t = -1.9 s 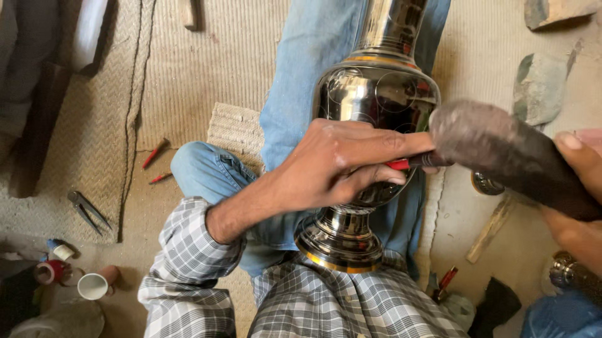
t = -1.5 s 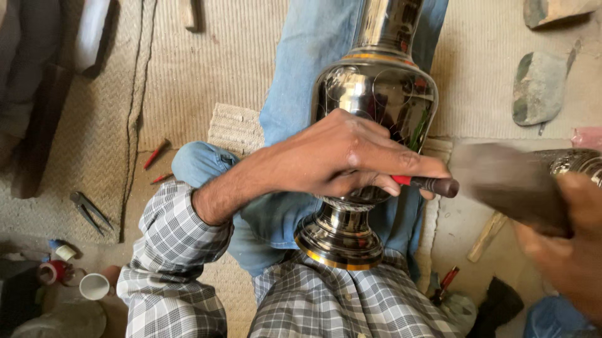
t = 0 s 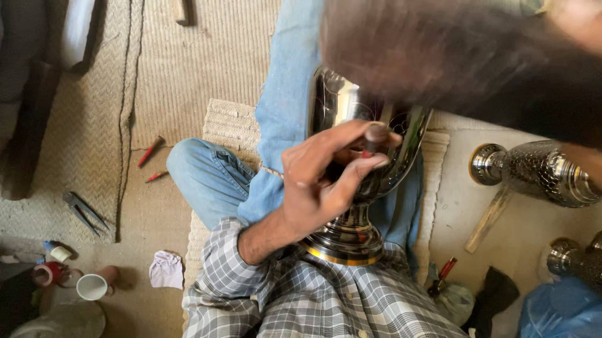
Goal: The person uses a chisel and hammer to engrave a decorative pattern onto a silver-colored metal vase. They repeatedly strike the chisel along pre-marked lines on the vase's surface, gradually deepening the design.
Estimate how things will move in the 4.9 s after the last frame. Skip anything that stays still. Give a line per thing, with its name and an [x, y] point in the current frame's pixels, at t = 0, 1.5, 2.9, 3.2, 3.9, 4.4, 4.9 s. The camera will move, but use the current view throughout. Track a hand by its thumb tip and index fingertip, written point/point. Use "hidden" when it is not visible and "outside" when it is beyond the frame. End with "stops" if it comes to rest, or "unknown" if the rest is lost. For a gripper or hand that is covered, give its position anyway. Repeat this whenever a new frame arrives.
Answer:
red and black engraving chisel: [371, 146] [405, 219] [407, 240] [400, 190] [394, 223] [386, 195] [367, 183]
dark wooden striking mallet: [480, 66] [478, 238] [521, 290] [537, 240] [510, 248] hidden hidden
left hand: [374, 157]/[368, 131] [390, 222]/[433, 218] [384, 233]/[437, 252] [392, 215]/[426, 186] [378, 230]/[420, 223] [353, 186]/[395, 186] [357, 192]/[365, 167]
right hand: [492, 109]/[479, 66] [482, 236]/[494, 244] [483, 247]/[495, 250] [487, 231]/[507, 237] [519, 236]/[519, 239] [537, 199]/[542, 197] [529, 165]/[531, 157]

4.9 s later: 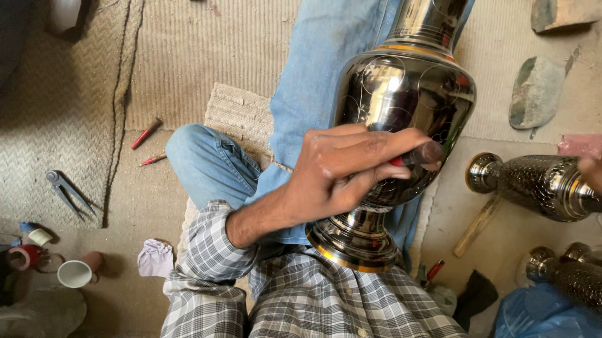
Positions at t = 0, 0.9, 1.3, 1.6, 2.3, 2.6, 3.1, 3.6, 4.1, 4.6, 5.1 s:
red and black engraving chisel: [412, 158] [348, 156] [368, 147] [384, 140] [424, 122] [439, 134] [419, 134] [368, 115] [352, 127] [341, 128] [408, 61]
dark wooden striking mallet: hidden [453, 79] [456, 131] [425, 127] [561, 123] [577, 124] [587, 82] [475, 57] [450, 70] [431, 54] [542, 1]
left hand: [395, 169]/[416, 135] [366, 161]/[348, 137] [356, 175]/[329, 153] [355, 177]/[298, 154] [416, 140]/[439, 91] [420, 156]/[471, 120] [408, 147]/[434, 110] [381, 129]/[373, 87] [371, 134]/[345, 103] [367, 139]/[327, 113] [427, 78]/[403, 35]
right hand: [563, 161]/[567, 153] [513, 94]/[464, 82] [519, 113]/[450, 105] [484, 121]/[393, 114] [557, 167]/[597, 108] [554, 177]/[571, 147] [557, 156]/[571, 115] [542, 61]/[492, 24] [549, 52]/[432, 34] [543, 43]/[423, 16] [577, 57]/[559, 8]

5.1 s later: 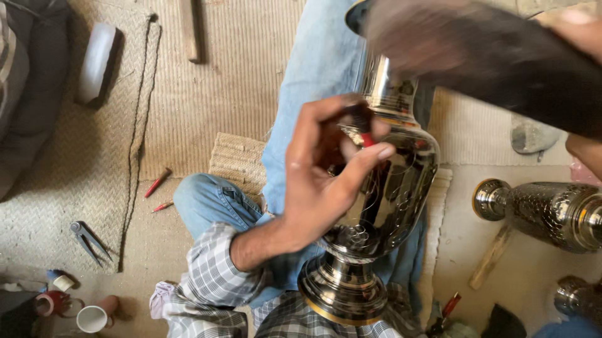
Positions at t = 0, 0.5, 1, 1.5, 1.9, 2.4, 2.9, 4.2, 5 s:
red and black engraving chisel: [362, 133] [379, 137] [421, 140] [435, 151] [451, 174] [451, 204] [438, 220] hidden [226, 283]
dark wooden striking mallet: [494, 61] [556, 39] [503, 99] [542, 150] [574, 192] [564, 248] [500, 250] [431, 230] [434, 233]
left hand: [381, 147]/[354, 112] [393, 151]/[375, 108] [420, 159]/[428, 110] [426, 174]/[454, 121] [432, 187]/[483, 153] [425, 208]/[494, 199] [407, 207]/[484, 232] [236, 263]/[242, 280] [238, 256]/[239, 278]
right hand: [539, 108]/[507, 70] [555, 110]/[561, 73] [538, 121]/[544, 97] [538, 175]/[548, 164] [518, 203]/[529, 199] [526, 233]/[536, 240] [518, 239]/[548, 238] [423, 227]/[431, 224] [425, 223]/[436, 218]

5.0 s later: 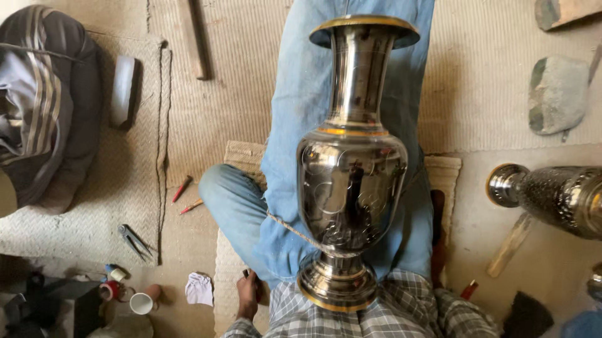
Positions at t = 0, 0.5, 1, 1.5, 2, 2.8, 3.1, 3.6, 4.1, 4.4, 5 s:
red and black engraving chisel: [245, 274] [246, 278] [246, 276] [248, 274] [258, 259] [280, 264] [288, 266] [307, 272] [288, 259] [286, 259] [258, 214]
dark wooden striking mallet: [437, 221] [431, 233] stops
large shiny silver vase with gold bands: [352, 174] [352, 174] [352, 174] [352, 174] [352, 174] [345, 181] [344, 179] [343, 179] [343, 177] [344, 177] [339, 173]
left hand: [255, 250]/[257, 269] [253, 258]/[257, 277] [253, 256]/[258, 274] [254, 253]/[258, 272] [272, 235]/[275, 245] [307, 256]/[281, 264] [316, 261]/[283, 266] [329, 259]/[296, 271] [311, 244]/[280, 256] [310, 244]/[281, 257] [269, 202]/[270, 179]
right hand: [429, 211]/[443, 205] [423, 227]/[440, 218] [420, 233]/[439, 223] [422, 221]/[439, 204] [394, 292]/[385, 275] [375, 317]/[367, 311] [374, 328]/[363, 314] [375, 327]/[362, 310] [378, 333]/[364, 319] [375, 337]/[364, 322] [409, 251]/[401, 255]

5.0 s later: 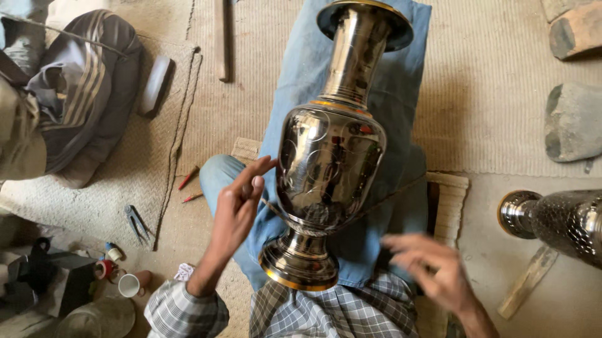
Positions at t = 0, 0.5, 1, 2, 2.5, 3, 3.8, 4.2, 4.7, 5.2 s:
red and black engraving chisel: [247, 191] [227, 147] [383, 134] [401, 176] [400, 182] [376, 161] [391, 164] [400, 179] [403, 181] [394, 170]
dark wooden striking mallet: [432, 216] [431, 231] [511, 211] [485, 204] [461, 198] [489, 147] [453, 170] [492, 196] [467, 192] [492, 151]
left hand: [259, 179]/[265, 160] [245, 142]/[251, 132] [381, 161]/[384, 130] [386, 182]/[427, 162] [385, 186]/[422, 171] [368, 172]/[380, 146] [377, 176]/[404, 149] [381, 189]/[424, 164] [386, 186]/[426, 162] [372, 174]/[410, 149]
right hand: [402, 258]/[394, 263] [430, 254]/[430, 223] [459, 257]/[479, 229] [422, 244]/[438, 233] [437, 228]/[459, 226] [470, 222]/[471, 188] [474, 221]/[489, 175] [434, 226]/[460, 213] [426, 221]/[452, 202] [444, 205]/[466, 184]

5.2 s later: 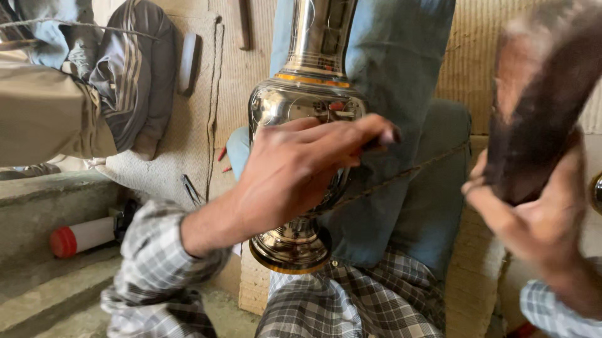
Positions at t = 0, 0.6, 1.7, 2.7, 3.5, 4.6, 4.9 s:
red and black engraving chisel: [372, 146] [311, 150] [327, 146] [408, 162] [430, 213] [434, 198] [441, 178]
dark wooden striking mallet: [536, 108] [439, 108] [435, 119] [592, 205] [537, 236] [562, 261] [486, 199]
left hand: [350, 152]/[386, 119] [315, 159]/[307, 145] [331, 153]/[317, 140] [383, 170]/[433, 139] [409, 218]/[465, 210] [408, 198]/[475, 202] [418, 171]/[482, 167]
right hand: [477, 183]/[512, 154] [503, 167]/[465, 124] [504, 167]/[463, 116] [513, 208]/[539, 216] [450, 239]/[510, 232] [467, 244]/[550, 246] [465, 225]/[493, 231]

